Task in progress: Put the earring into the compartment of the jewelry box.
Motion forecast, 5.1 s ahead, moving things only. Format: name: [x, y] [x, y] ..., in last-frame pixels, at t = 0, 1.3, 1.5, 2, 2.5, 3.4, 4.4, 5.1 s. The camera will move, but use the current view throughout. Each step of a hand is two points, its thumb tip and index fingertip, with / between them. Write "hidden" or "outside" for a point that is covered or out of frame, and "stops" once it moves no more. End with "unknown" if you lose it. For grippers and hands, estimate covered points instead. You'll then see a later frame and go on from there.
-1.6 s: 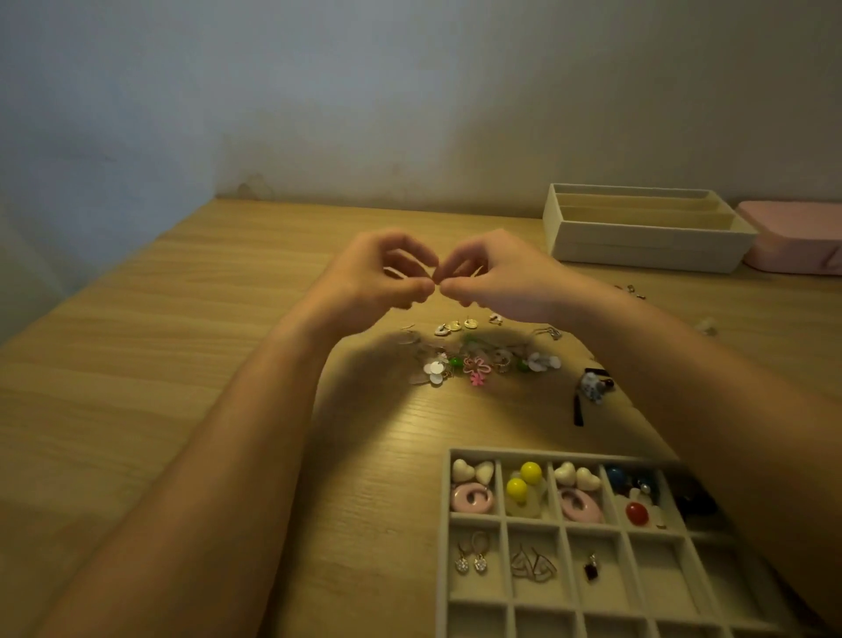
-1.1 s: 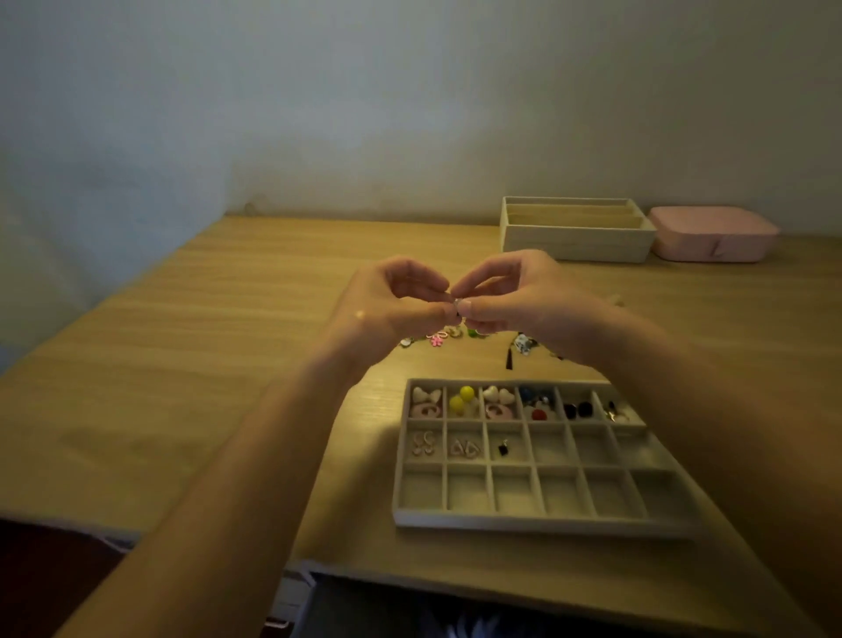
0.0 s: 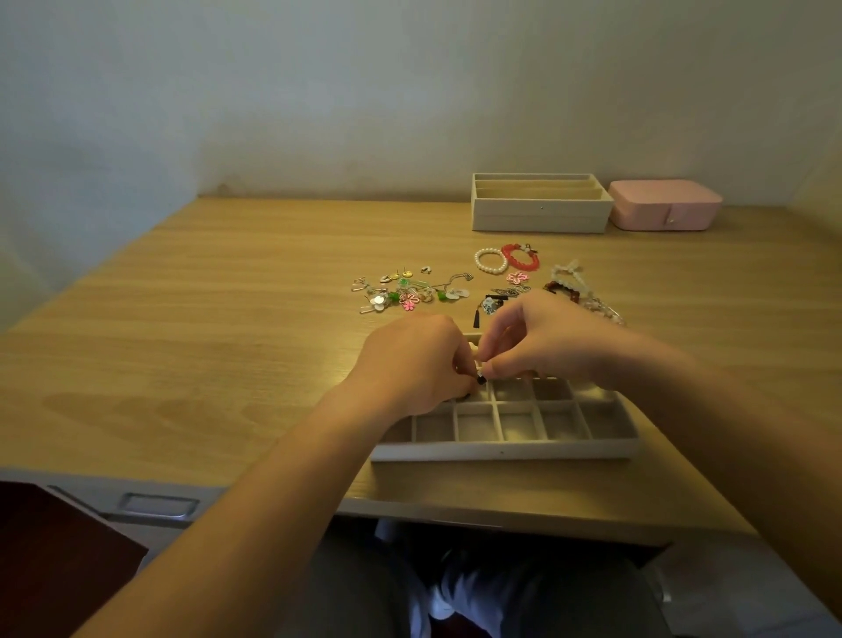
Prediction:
round black earring with white motif: [407, 274] [407, 274] [407, 274] [407, 274] [403, 274] [476, 237] [509, 377] [499, 391]
left hand: [479, 373]/[476, 371] [462, 363]/[473, 372] [458, 355]/[472, 367] [362, 256]/[377, 251] [369, 241]/[378, 232] [471, 241]/[477, 228] [484, 309]/[483, 308] [476, 332]/[494, 340]
right hand: [479, 376]/[479, 368] [485, 356]/[468, 360] [478, 361]/[472, 354] [433, 253]/[418, 254] [398, 259]/[399, 260] [486, 218]/[476, 223] [502, 369]/[499, 369] [502, 370]/[495, 383]

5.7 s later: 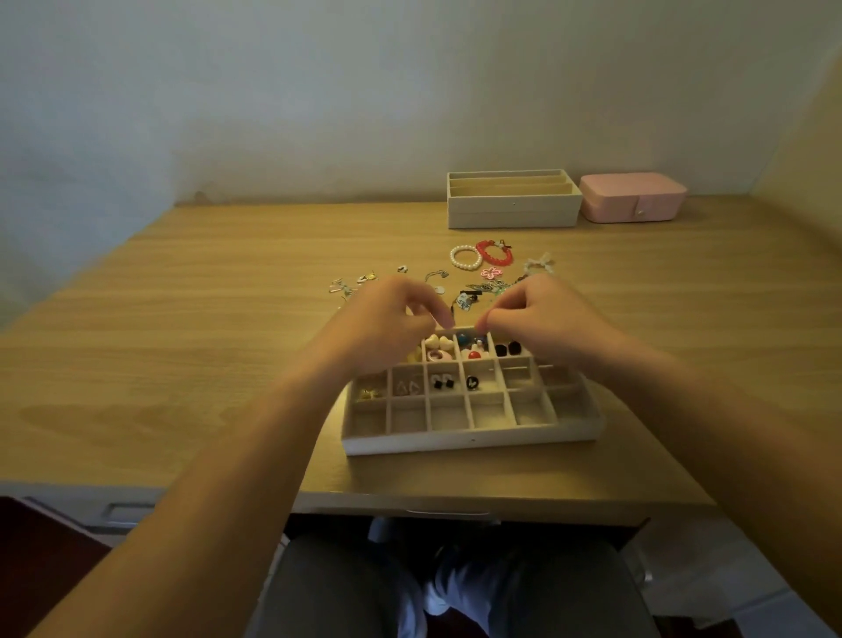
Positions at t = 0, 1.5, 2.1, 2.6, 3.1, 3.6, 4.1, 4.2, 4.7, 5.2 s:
round black earring with white motif: [371, 276] hidden [424, 239] [474, 315] [487, 376] stops
small white and gold earring: [362, 279] [362, 279] [362, 279] [362, 279] [362, 279] [362, 279] [362, 279] [362, 279] [362, 279] [384, 275]
left hand: [430, 314]/[456, 324] [379, 263]/[379, 266] [420, 236]/[432, 247] [466, 324]/[468, 322] [455, 357]/[481, 361] [452, 362]/[482, 369] [449, 349]/[474, 358] [434, 334]/[458, 343] [346, 268]/[353, 264] [372, 273]/[366, 273]
right hand: [474, 321]/[472, 335] [426, 246]/[419, 253] [419, 245]/[425, 232] [476, 318]/[467, 313] [477, 370]/[470, 366] [480, 359]/[470, 363] [482, 343]/[470, 353] [473, 322]/[463, 332] [416, 252]/[404, 261] [423, 250]/[417, 262]

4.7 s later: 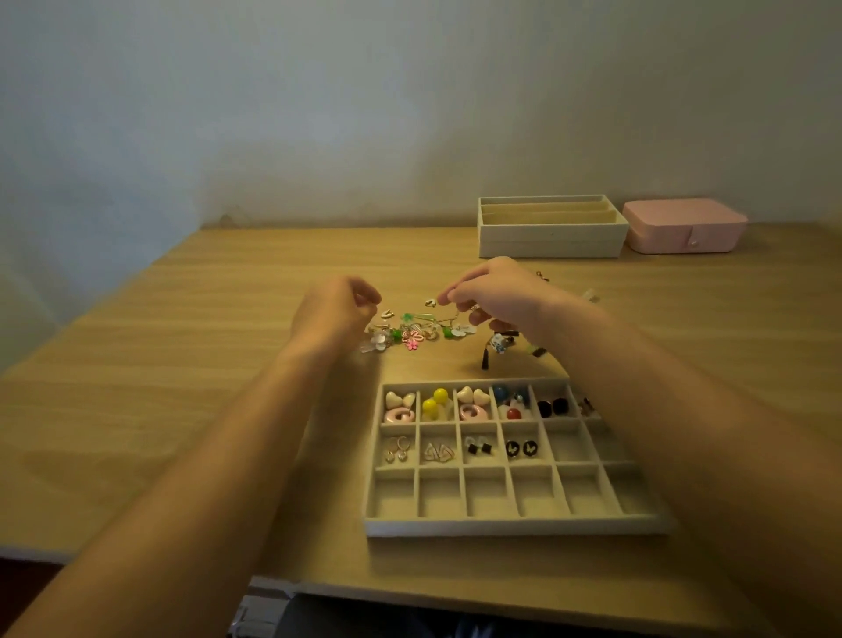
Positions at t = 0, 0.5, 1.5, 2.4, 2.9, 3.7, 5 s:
small white and gold earring: [387, 314] [415, 312] [482, 307] [545, 410] [537, 441] stops
left hand: [372, 304]/[380, 299] [399, 307]/[393, 307] [479, 294]/[488, 296] [554, 471]/[532, 456] [526, 461]/[511, 452] [502, 462]/[534, 424] [363, 310]/[374, 302]
right hand: [449, 292]/[436, 301] [456, 288]/[450, 301] [484, 309]/[482, 306] [545, 409]/[549, 405] [529, 430]/[541, 435] [564, 420]/[527, 447] [488, 317]/[466, 314]

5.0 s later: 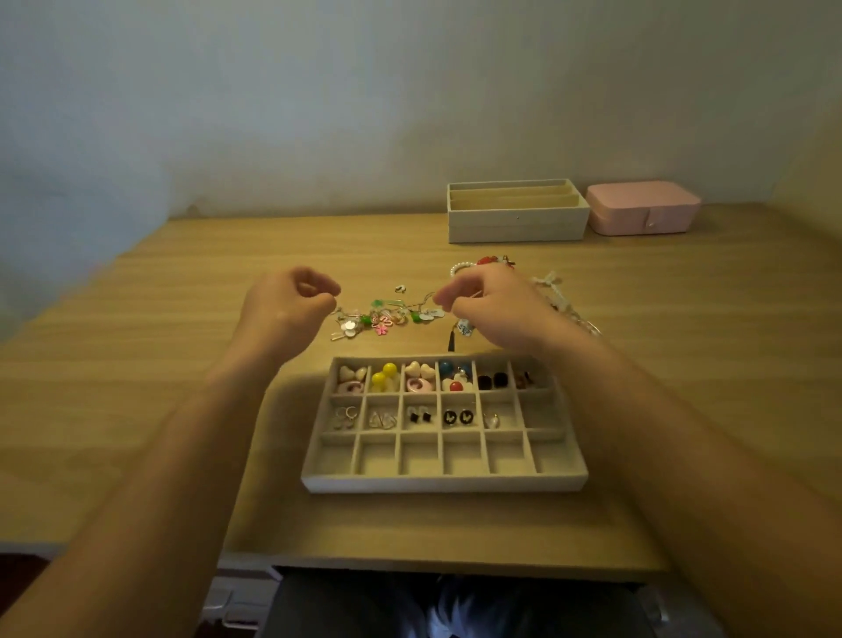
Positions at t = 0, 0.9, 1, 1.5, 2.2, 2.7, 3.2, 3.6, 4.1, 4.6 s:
small white and gold earring: [400, 288] [393, 275] [392, 274] [458, 266] [509, 364] [504, 416] stops
left hand: [329, 298]/[339, 290] [355, 261]/[360, 254] [366, 260]/[365, 252] [462, 272]/[459, 264] [495, 345]/[495, 349] [463, 390]/[488, 402] [471, 400]/[503, 407] [480, 397]/[505, 405] [448, 353]/[463, 362] [335, 322]/[335, 316]
right hand: [450, 301]/[429, 299] [398, 288]/[400, 289] [393, 272]/[389, 272] [456, 268]/[453, 257] [504, 367]/[505, 369] [497, 402]/[495, 407] [517, 386]/[489, 398] [519, 405]/[491, 416] [478, 349]/[463, 363] [392, 297]/[377, 303]

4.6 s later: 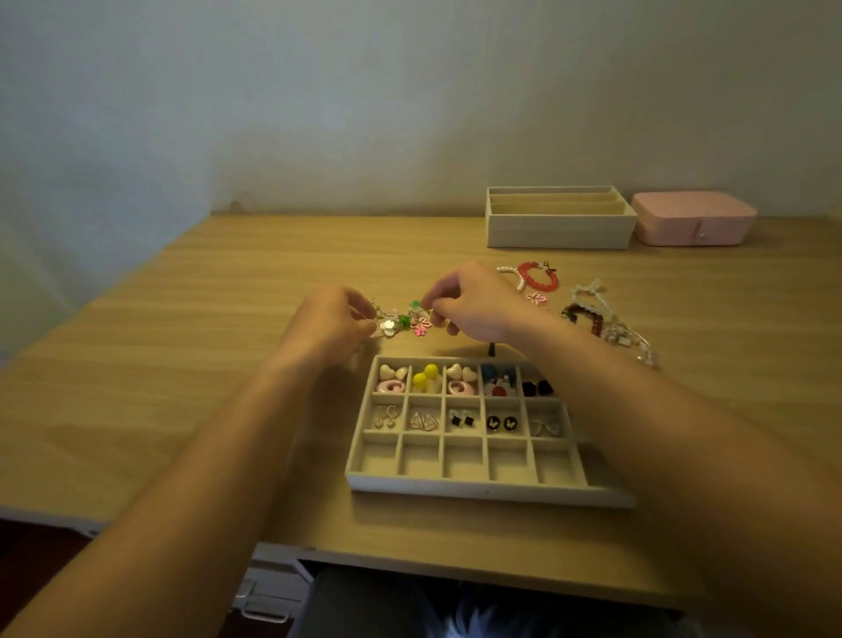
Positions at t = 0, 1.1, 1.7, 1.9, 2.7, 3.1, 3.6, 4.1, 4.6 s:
white flower earring with green leaf: [393, 325] [422, 292] [480, 300] [502, 299] [569, 335] [594, 406] [598, 423] [585, 425] [589, 427]
left hand: [375, 321]/[375, 315] [419, 275]/[415, 278] [481, 300]/[471, 300] [518, 321]/[494, 287] [575, 351]/[563, 340] [599, 421]/[600, 411] [566, 422]/[581, 402] [535, 407]/[559, 406] [531, 406]/[562, 395]
right hand: [434, 299]/[418, 304] [425, 293]/[414, 281] [477, 291]/[468, 277] [502, 293]/[491, 283] [575, 340]/[565, 331] [596, 401]/[574, 394] [594, 421]/[574, 394] [581, 415]/[581, 407] [590, 388]/[577, 390]

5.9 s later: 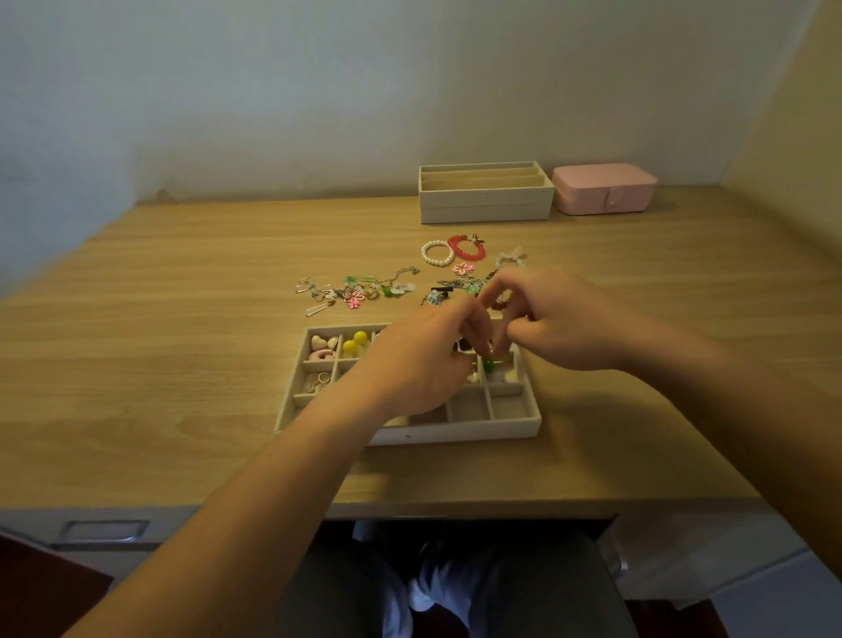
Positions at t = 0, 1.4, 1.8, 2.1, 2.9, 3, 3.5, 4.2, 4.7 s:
white flower earring with green leaf: [399, 289] [406, 252] [454, 275] [483, 286] [507, 357] [508, 358] [503, 364] stops
left hand: [456, 358]/[486, 338] [406, 230]/[400, 245] [450, 241]/[456, 266] [482, 270]/[499, 280] [495, 350]/[500, 339] [480, 343]/[487, 325] [485, 364]/[494, 330] [462, 352]/[476, 333] [472, 373]/[497, 343]
right hand: [504, 324]/[474, 307] [398, 236]/[402, 224] [452, 258]/[446, 249] [482, 272]/[484, 263] [509, 352]/[505, 343] [511, 353]/[506, 343] [507, 364]/[502, 355] [497, 364]/[490, 359] [504, 358]/[500, 353]

